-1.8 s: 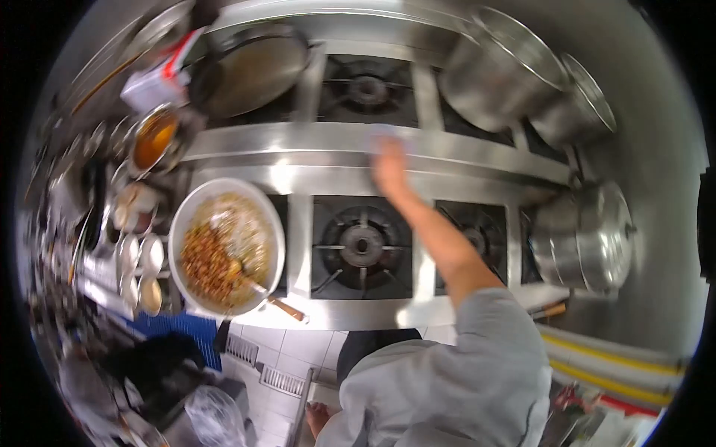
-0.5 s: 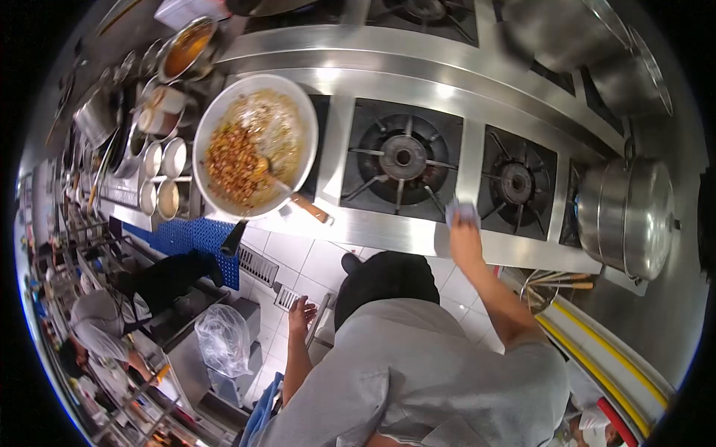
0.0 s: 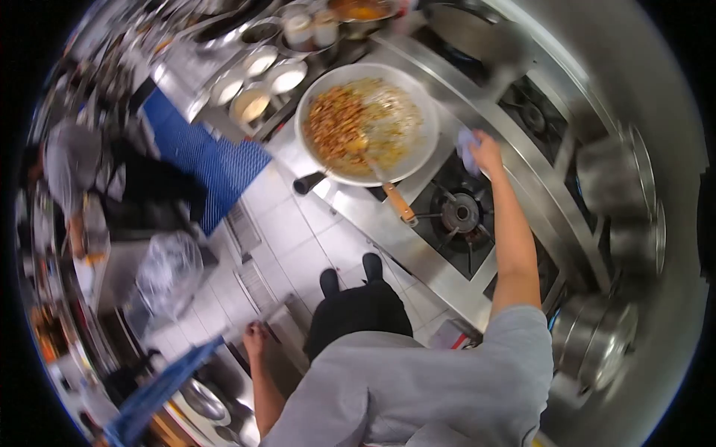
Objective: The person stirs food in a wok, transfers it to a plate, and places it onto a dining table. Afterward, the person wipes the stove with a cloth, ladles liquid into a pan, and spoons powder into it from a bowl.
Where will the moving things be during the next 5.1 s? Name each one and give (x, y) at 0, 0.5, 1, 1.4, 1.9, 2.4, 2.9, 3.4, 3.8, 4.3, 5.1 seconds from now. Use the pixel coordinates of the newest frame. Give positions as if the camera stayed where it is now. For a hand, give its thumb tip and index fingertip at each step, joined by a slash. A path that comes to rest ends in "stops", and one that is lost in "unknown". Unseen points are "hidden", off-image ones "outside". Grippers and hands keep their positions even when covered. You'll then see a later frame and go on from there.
light purple cloth: (469, 150) hidden hidden hidden hidden hidden hidden hidden (426, 106) stops
silver frying pan with black handle: hidden hidden (362, 240) (365, 220) (342, 305) (393, 378) (396, 364) (412, 371) (431, 371) (522, 400) (654, 319)
long steel ladle with wooden handle: (509, 383) (509, 383) (509, 383) (509, 383) (509, 383) (509, 383) (506, 381) (478, 392) (472, 409) (486, 444) (659, 220)
left hand: (257, 320)/(260, 322) (272, 391)/(263, 383) (272, 399)/(267, 394) (272, 388)/(265, 390) (301, 385)/(294, 380) (371, 398)/(370, 401) (364, 413)/(359, 410) (378, 422)/(371, 421) (370, 404)/(364, 403) (430, 417)/(425, 414) (589, 337)/(587, 332)
right hand: (471, 142)/(475, 132) (407, 266)/(402, 245) (368, 273)/(373, 269) (376, 218)/(376, 221) (353, 344)/(356, 346) (416, 418)/(416, 416) (514, 394)/(520, 389) (485, 410)/(482, 412) (463, 429)/(463, 429) outside (661, 235)/(657, 236)

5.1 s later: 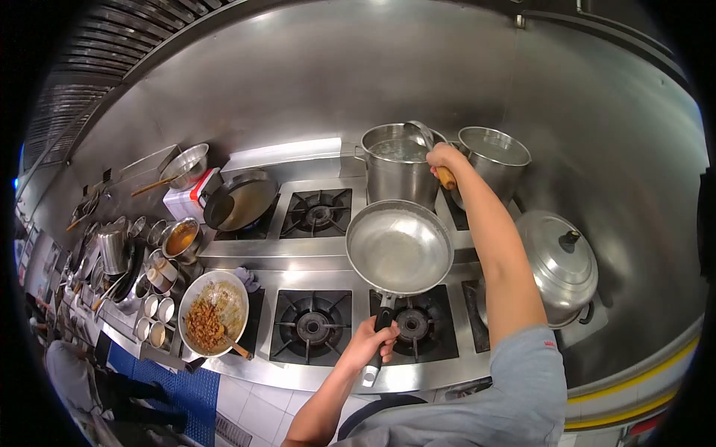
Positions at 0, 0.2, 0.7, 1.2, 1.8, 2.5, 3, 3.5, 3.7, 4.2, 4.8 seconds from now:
silver frying pan with black handle: (399, 248) (402, 230) (406, 221) (390, 230) (383, 229) (389, 208) (390, 220) (382, 248) (379, 242) (390, 218) (396, 212)
long steel ladle with wooden handle: (433, 154) (427, 148) (431, 140) (450, 215) (462, 248) (422, 146) (450, 158) (452, 286) (459, 284) (420, 152) (429, 145)
left hand: (398, 331)/(395, 329) (403, 306)/(400, 306) (412, 274)/(403, 282) (401, 264)/(395, 271) (399, 291)/(393, 293) (409, 272)/(401, 274) (415, 262)/(404, 271) (401, 298)/(396, 302) (397, 304)/(389, 306) (402, 293)/(394, 289) (407, 273)/(400, 272)
right hand: (433, 163)/(430, 169) (421, 146)/(421, 149) (443, 121)/(443, 130) (464, 214)/(446, 218) (464, 291)/(470, 273) (425, 123)/(417, 133) (469, 146)/(446, 157) (450, 333)/(443, 323) (458, 335)/(464, 316) (414, 158)/(420, 163) (440, 125)/(439, 135)

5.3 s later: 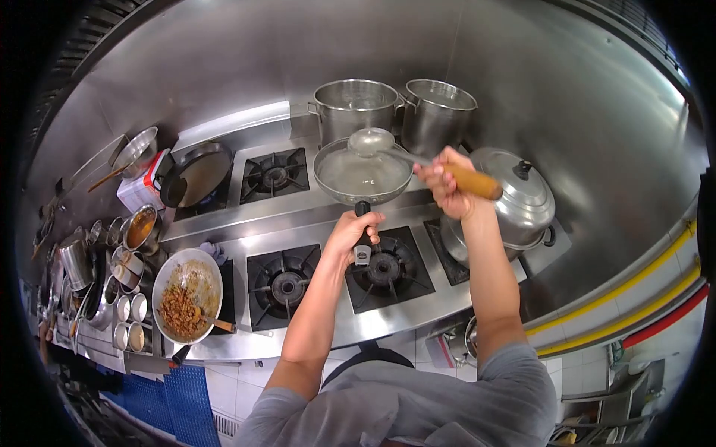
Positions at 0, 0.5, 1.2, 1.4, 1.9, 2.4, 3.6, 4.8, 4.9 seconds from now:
silver frying pan with black handle: (362, 170) (359, 192) (356, 169) (357, 173) (356, 184) (359, 190) (317, 271) (281, 279) (281, 279)
long steel ladle with wooden handle: (418, 162) (408, 244) (370, 90) (369, 91) (378, 89) (397, 84) (335, 322) (496, 380) (492, 377)
left hand: (381, 215)/(375, 220) (376, 251)/(366, 251) (381, 221)/(372, 217) (383, 224)/(375, 220) (384, 233)/(376, 229) (384, 244)/(377, 240) (341, 340)/(333, 333) (278, 360)/(300, 355) (291, 380)/(306, 376)
right hand: (438, 157)/(421, 165) (428, 291)/(428, 276) (371, 97)/(372, 100) (368, 94)/(370, 96) (381, 74)/(378, 84) (406, 71)/(395, 82) (376, 362)/(374, 349) (501, 399)/(503, 403) (499, 387)/(500, 392)

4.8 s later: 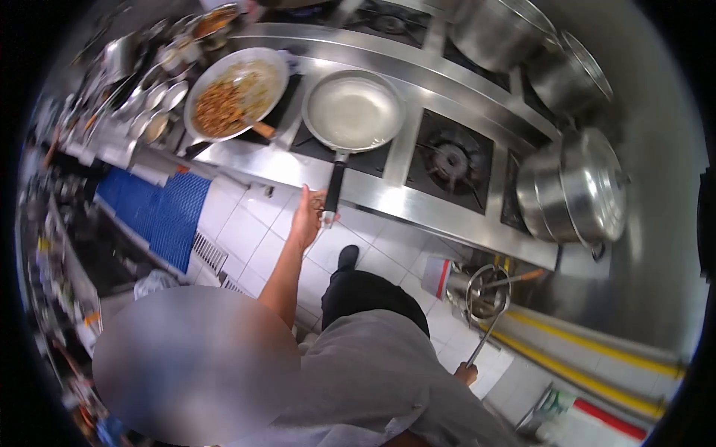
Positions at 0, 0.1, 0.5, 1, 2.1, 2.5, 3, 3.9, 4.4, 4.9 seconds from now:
long steel ladle with wooden handle: (484, 339) (484, 330) hidden hidden hidden hidden hidden (498, 312) stops
small steel bowl of pale yellow powder: (156, 129) (156, 129) (156, 129) (156, 129) (156, 129) (156, 129) (156, 129) (143, 104) (262, 77) (287, 74)
small metal spoon: hidden hidden hidden hidden hidden hidden (148, 99) (147, 109) (264, 82) (347, 100)
left hand: (306, 188)/(330, 196) (304, 218)/(321, 222) (299, 366)/(288, 360) outside (231, 412)/(227, 413) (162, 278)/(159, 278) (122, 148)/(126, 154) (133, 117)/(129, 122) (238, 84)/(233, 92) (265, 79)/(261, 86)
right hand: (468, 361)/(467, 365) (473, 347)/(470, 353) (446, 288)/(449, 292) (337, 278)/(339, 274) (202, 177)/(203, 154) (161, 114)/(165, 107) (149, 97)/(151, 95) (149, 110)/(152, 109) (277, 79)/(275, 84) (367, 108)/(363, 110)

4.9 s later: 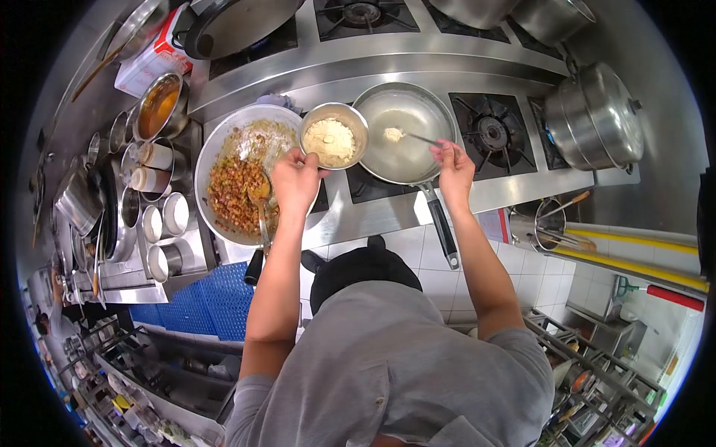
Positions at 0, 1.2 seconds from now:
small steel bowl of pale yellow powder: (333, 136) (374, 158)
small metal spoon: (417, 139) (414, 173)
left hand: (313, 157)/(313, 167) (354, 177)/(354, 189)
right hand: (448, 143)/(439, 143) (440, 170)/(426, 170)

